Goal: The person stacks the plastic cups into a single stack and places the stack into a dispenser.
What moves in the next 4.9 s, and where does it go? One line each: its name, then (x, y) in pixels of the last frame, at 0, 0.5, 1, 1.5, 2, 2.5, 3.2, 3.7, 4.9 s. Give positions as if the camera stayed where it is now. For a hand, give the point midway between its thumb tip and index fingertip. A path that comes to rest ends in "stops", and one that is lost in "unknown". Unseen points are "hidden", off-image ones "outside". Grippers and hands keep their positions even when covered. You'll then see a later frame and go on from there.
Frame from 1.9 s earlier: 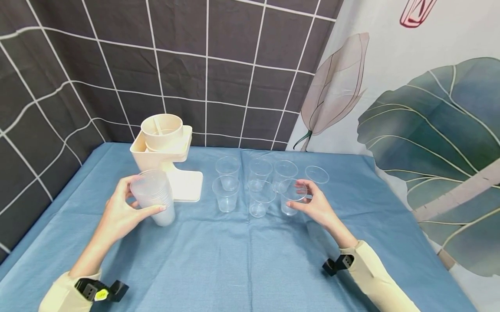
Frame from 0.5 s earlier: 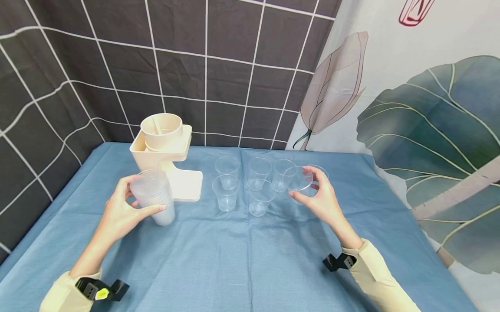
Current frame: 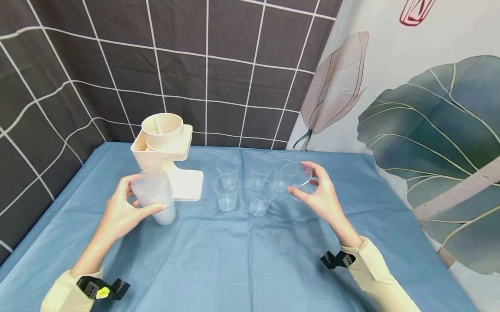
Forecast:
clear plastic cup: (296, 181) (292, 177) (289, 172) (279, 169) (265, 165) (249, 162) (227, 167) (213, 167) (188, 163)
right hand: (299, 176) (296, 172) (293, 166) (282, 165) (267, 161) (253, 160) (231, 166) (218, 166) (193, 161)

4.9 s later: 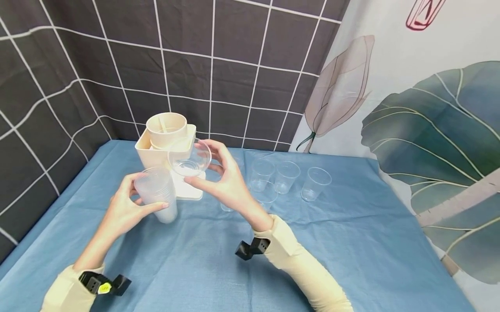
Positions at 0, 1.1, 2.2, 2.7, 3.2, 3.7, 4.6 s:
clear plastic cup: (191, 162) (166, 160) (154, 170) (154, 171) (153, 174) (152, 177) (153, 183)
right hand: (195, 161) (172, 159) (160, 167) (159, 168) (157, 169) (156, 170) (157, 174)

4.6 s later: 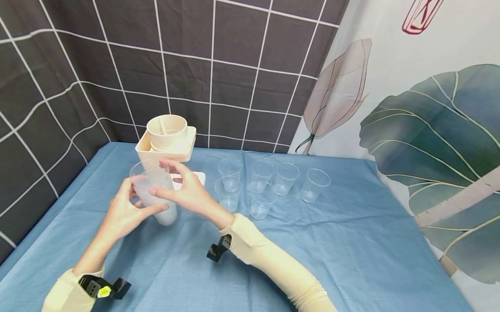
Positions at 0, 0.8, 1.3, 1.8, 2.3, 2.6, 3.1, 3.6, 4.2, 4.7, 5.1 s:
right hand: (158, 175) (158, 177) (158, 178) (158, 179) (158, 179) (159, 180) (169, 181) (189, 182) (211, 178) (228, 174) (246, 174)

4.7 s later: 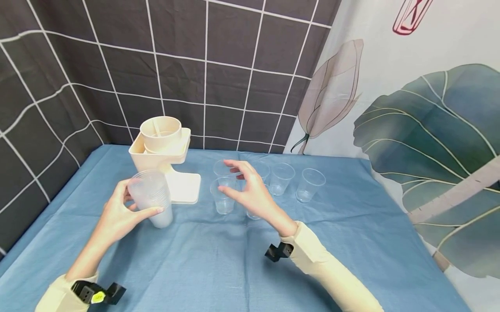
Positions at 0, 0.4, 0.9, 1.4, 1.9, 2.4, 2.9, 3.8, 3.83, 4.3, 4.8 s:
right hand: (223, 175) (242, 175) (254, 177) (269, 175) (286, 172) (305, 170) (317, 168) (327, 169) (327, 169) (325, 175) (320, 178)

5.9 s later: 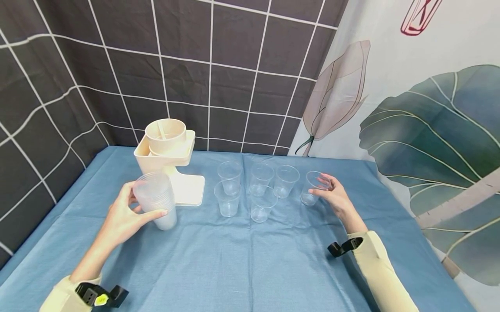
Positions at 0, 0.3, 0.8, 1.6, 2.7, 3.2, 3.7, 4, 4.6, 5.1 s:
clear plastic cup: (314, 188) (315, 188) (316, 186) (316, 180) (314, 175) (310, 174) (303, 172) (298, 171) (286, 170) (277, 170)
right hand: (320, 182) (320, 182) (322, 178) (321, 173) (318, 168) (313, 166) (305, 165) (301, 164) (288, 166) (279, 165)

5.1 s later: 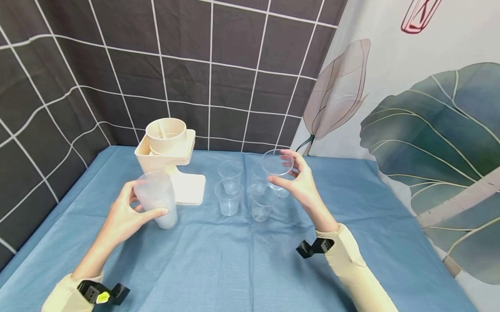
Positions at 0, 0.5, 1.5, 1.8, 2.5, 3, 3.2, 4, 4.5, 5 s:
clear plastic cup: (277, 168) (266, 166) (246, 165) (239, 164) (220, 165) (209, 165) (204, 163) (180, 165) (173, 163) (161, 164)
right hand: (279, 164) (268, 163) (247, 160) (240, 159) (221, 163) (209, 162) (205, 160) (183, 163) (176, 160) (165, 163)

